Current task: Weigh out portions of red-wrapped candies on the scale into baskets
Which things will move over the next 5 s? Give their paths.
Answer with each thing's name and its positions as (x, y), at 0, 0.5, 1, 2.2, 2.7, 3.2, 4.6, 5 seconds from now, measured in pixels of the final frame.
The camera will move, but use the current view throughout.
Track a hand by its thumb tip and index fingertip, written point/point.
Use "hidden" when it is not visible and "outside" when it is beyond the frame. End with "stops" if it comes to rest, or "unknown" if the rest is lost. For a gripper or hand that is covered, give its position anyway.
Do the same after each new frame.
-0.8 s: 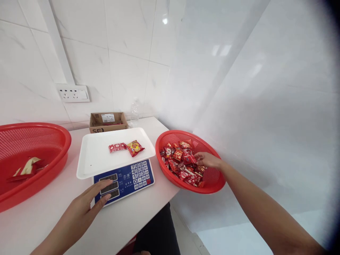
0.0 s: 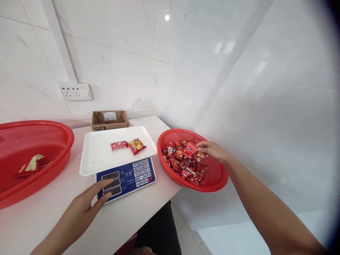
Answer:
red polka-dot candy: (120, 145) (120, 145) (120, 145) (116, 144) (111, 143) stops
yellow and red snack packet: (137, 146) (137, 146) (137, 146) (137, 146) (142, 145) hidden hidden (127, 147)
red packet with white end: hidden hidden (173, 138) (121, 153) (124, 153) (130, 146) (71, 196) (60, 204)
left hand: (109, 193)/(111, 182) (110, 193)/(113, 182) (110, 193)/(115, 182) (118, 157)/(121, 149) (124, 156)/(125, 152) (136, 149)/(134, 136) (65, 190)/(70, 177) (54, 205)/(54, 185)
right hand: (197, 148)/(195, 148) (189, 175)/(180, 170) (170, 142)/(166, 136) (135, 129)/(134, 126) (140, 146)/(139, 131) unknown

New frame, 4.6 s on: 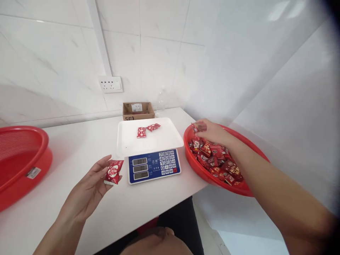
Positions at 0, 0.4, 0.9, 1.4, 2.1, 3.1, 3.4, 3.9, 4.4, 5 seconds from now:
red packet with white end: (113, 171) (106, 175) (117, 176) (127, 176) (130, 171) (126, 175) (153, 196) (194, 191) (230, 158) (224, 155)
red candy with round white logo: hidden hidden hidden hidden (207, 147) (140, 147) stops
left hand: (109, 166)/(111, 156) (103, 175)/(101, 160) (115, 173)/(116, 161) (127, 173)/(126, 161) (131, 169)/(130, 159) (126, 174)/(126, 162) (154, 203)/(156, 193) (163, 205)/(166, 199) (143, 154)/(142, 151) (143, 150)/(143, 143)
right hand: (196, 134)/(194, 124) (185, 137)/(183, 133) (202, 164)/(199, 151) (217, 163)/(216, 163) (210, 146)/(209, 148) (162, 129)/(161, 122) (158, 195)/(149, 175) (195, 190)/(187, 185) (236, 170)/(230, 156) (231, 168)/(225, 157)

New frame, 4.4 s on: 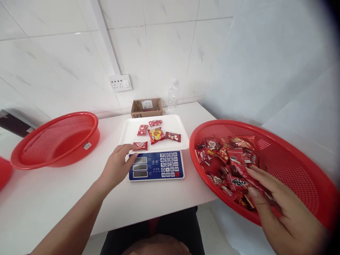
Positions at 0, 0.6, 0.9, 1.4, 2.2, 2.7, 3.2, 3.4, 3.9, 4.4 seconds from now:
red polka-dot candy: (142, 130) (142, 130) (142, 130) (142, 130) (142, 130) (142, 130) (148, 132) (150, 133) (154, 134) (158, 142)
yellow and red snack packet: (156, 135) (156, 135) (156, 135) (156, 135) (156, 135) (156, 135) (155, 135) (154, 128) (160, 122) (172, 130)
red packet with white end: (245, 172) (239, 165) hidden hidden hidden hidden hidden hidden hidden hidden
red candy with round white logo: (140, 146) (141, 145) (140, 143) (143, 202) hidden hidden hidden hidden hidden hidden
left hand: (136, 154)/(138, 151) (142, 149)/(143, 142) (140, 146)/(143, 139) (135, 207)/(140, 206) (109, 145)/(109, 133) (136, 144)/(137, 132) (157, 140)/(158, 129) (154, 135)/(156, 122) (161, 122)/(159, 118) (176, 139)/(172, 123)
right hand: (252, 191)/(246, 169) (247, 185)/(242, 168) (244, 178)/(243, 165) (152, 214)/(153, 183) (206, 173)/(214, 155) (195, 176)/(198, 162) stops

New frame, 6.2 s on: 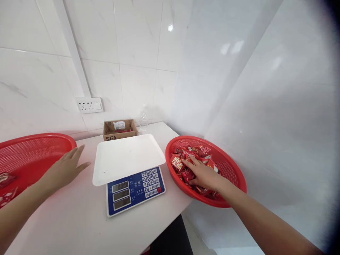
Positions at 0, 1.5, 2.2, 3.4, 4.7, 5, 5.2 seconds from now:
small orange-red candy: hidden hidden hidden (202, 144) (129, 144) stops
red packet with yellow print: hidden hidden (215, 188) (213, 162) (157, 158) (189, 175) (192, 185)
left hand: (90, 158)/(84, 145) (125, 157)/(121, 145) (118, 175)/(116, 157) (111, 186)/(109, 166) (92, 164)/(86, 146) (65, 162)/(56, 150) (59, 165)/(48, 154)

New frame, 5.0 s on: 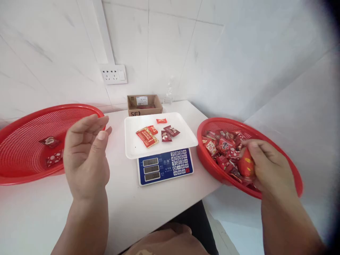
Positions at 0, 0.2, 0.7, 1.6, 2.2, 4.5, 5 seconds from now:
dark red candy: (172, 131) (172, 131) (172, 131) (172, 131) (179, 137) hidden hidden
red packet with yellow print: (246, 164) (250, 176) (205, 168) (161, 126) stops
left hand: (108, 133)/(97, 118) (103, 135)/(91, 121) (162, 162)/(163, 143) (142, 138)/(136, 124) (139, 138)/(132, 124) unknown
right hand: (248, 142)/(240, 143) (256, 154)/(247, 155) (210, 159)/(208, 155) (179, 133)/(178, 124) (185, 135)/(184, 134) (214, 164)/(209, 154) (214, 164)/(209, 153)

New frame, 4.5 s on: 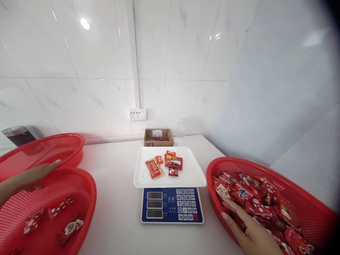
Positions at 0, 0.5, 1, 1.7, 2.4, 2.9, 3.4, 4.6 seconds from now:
red basket with white sticker: hidden hidden (27, 185) (31, 180) hidden hidden hidden hidden
red plastic basket: (42, 156) (42, 156) (101, 161) (109, 152) stops
flat red and gold packet: (154, 168) (154, 168) (154, 168) (154, 168) (145, 162) (137, 157) (102, 163) (102, 163)
red packet with black and white picture: (176, 163) (176, 163) (176, 163) (176, 163) (185, 163) (147, 137) (123, 159) (123, 159)

